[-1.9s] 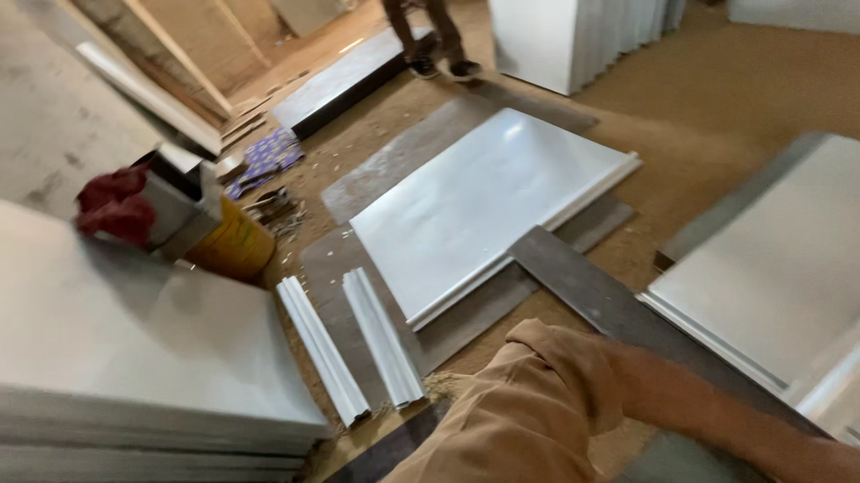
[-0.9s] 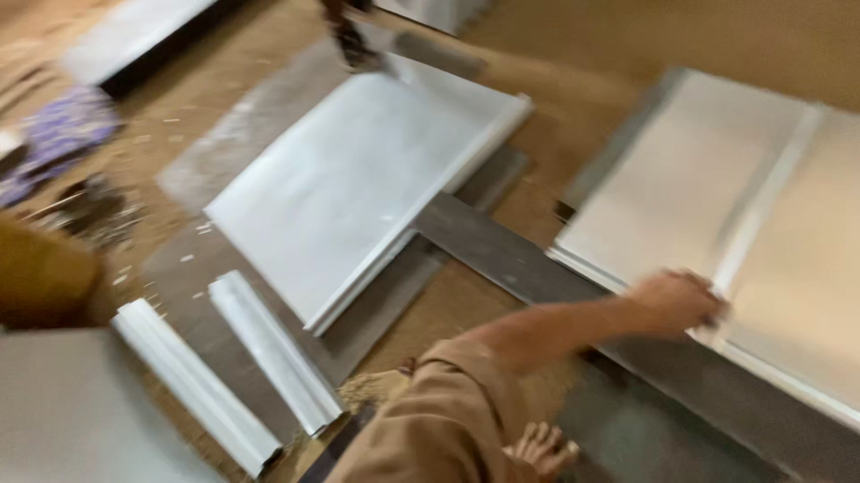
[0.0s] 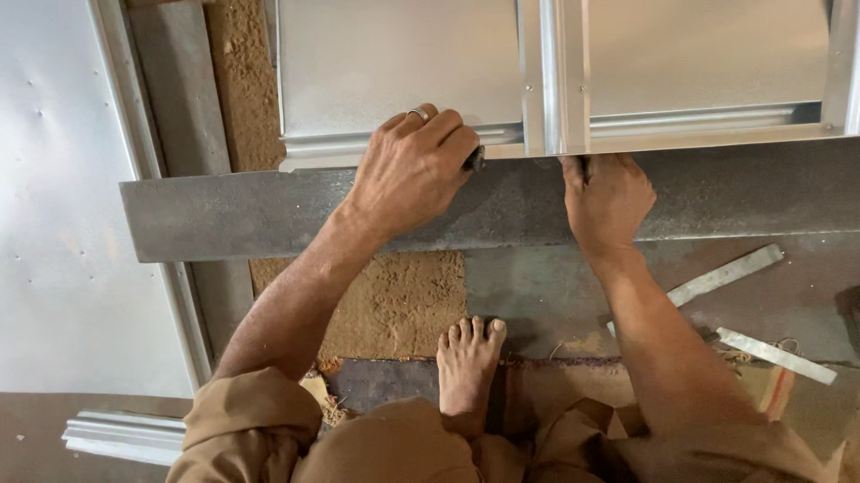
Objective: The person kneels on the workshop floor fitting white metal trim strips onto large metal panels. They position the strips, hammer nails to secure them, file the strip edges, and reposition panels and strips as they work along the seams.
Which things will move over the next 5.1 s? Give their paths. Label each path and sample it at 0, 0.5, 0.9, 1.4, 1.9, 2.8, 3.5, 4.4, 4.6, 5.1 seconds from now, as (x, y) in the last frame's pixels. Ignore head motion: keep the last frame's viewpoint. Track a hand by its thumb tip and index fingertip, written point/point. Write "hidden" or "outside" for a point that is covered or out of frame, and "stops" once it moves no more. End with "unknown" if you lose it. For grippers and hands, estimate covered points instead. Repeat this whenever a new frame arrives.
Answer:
ribbed sheet-metal panel: (658, 67) (635, 90) (635, 90) (635, 90) (635, 90) (635, 90) (635, 90) (628, 104) (614, 105) (586, 100)
wooden-handled hammer: hidden hidden (727, 390) (765, 234) (706, 173) (708, 183) (621, 203) (623, 361) stops
short steel punch: (473, 158) (470, 145) (579, 124) (579, 132) (561, 110) (508, 61) (519, 59) (436, 164) (438, 158) (441, 152)
small dark flat metal tool: (585, 168) (681, 347) (681, 347) hidden hidden hidden hidden (617, 301) (597, 255) (598, 244)
left hand: (470, 155)/(461, 145) (483, 155)/(467, 145) (580, 144)/(581, 114) (574, 149)/(582, 117) (566, 133)/(559, 120) (523, 72)/(526, 62) (526, 67)/(526, 58) (452, 171)/(429, 154) (453, 166)/(426, 144) (457, 161)/(430, 135)
right hand: (564, 153)/(583, 155) (698, 378)/(729, 378) (743, 430)/(758, 426) (723, 282)/(749, 275) (681, 244)/(713, 261) (678, 257)/(682, 267) (648, 254)/(656, 250) (606, 291)/(593, 289) (571, 242)/(566, 247) (528, 162)/(535, 164)

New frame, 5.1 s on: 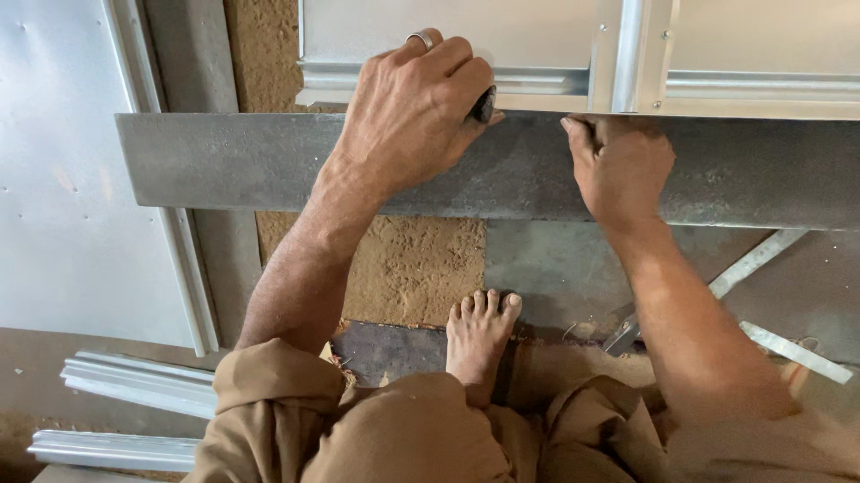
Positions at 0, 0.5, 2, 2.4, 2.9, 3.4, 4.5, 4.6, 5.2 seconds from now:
ribbed sheet-metal panel: (685, 47) (680, 44) outside outside outside outside (673, 164) (691, 171) outside
wooden-handled hammer: (632, 338) (632, 338) outside outside (651, 316) (788, 476) stops
short steel punch: (482, 103) (472, 113) (583, 76) (575, 69) (517, 76) (607, 151) hidden hidden outside
small dark flat metal tool: (639, 222) (640, 210) outside outside hidden hidden (682, 387) (690, 370) (760, 452)
left hand: (498, 116)/(472, 81) (483, 126)/(465, 99) (581, 99)/(578, 73) (582, 96)/(581, 69) (546, 83)/(529, 69) (579, 159)/(581, 136) (578, 269)/(624, 254) (581, 281)/(633, 267) outside
right hand: (572, 125)/(580, 128) (610, 203)/(625, 197) outside (859, 238)/(852, 244) (583, 303)/(604, 316) outside (649, 375)/(637, 373) (647, 370)/(636, 372) (769, 173)/(785, 158)

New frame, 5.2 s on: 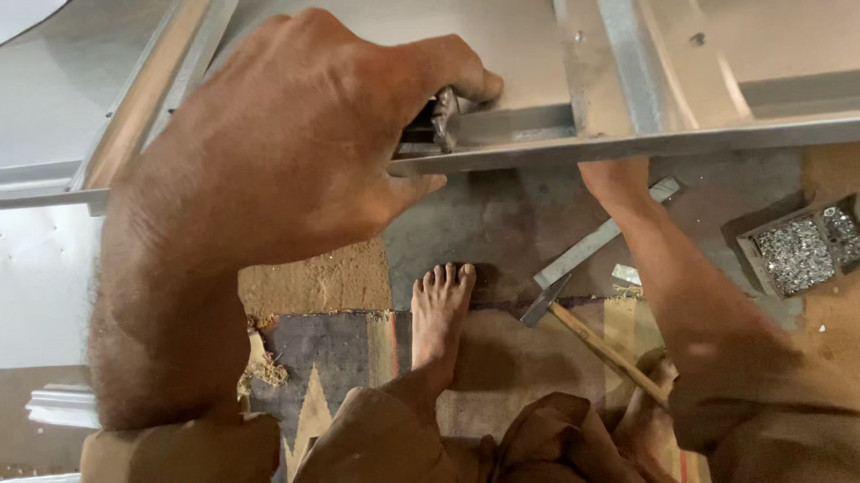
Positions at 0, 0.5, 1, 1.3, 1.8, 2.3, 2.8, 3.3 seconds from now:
ribbed sheet-metal panel: (497, 60) (438, 142) (445, 152) (449, 155) (443, 144) stops
wooden-handled hammer: (598, 346) (598, 346) (564, 364) (620, 198) (617, 154) (667, 137) (602, 160) (598, 164)
short steel punch: (437, 121) hidden hidden hidden (487, 172) (563, 121) (513, 90) (515, 90)
small dark flat metal tool: (627, 370) (699, 434) stops
left hand: (429, 166)/(472, 93) (453, 256)/(495, 229) (465, 262)/(491, 240) (468, 260)/(490, 240) (505, 154)/(507, 164) (567, 128)/(570, 110) (521, 84)/(521, 78) (522, 84)/(522, 82)
right hand: (578, 131)/(586, 118) (597, 292)/(617, 273) (621, 379)/(633, 365) (650, 252)/(662, 260) (647, 204)/(659, 211) (681, 206)/(695, 217) (633, 216)/(645, 229) (641, 221)/(651, 227)

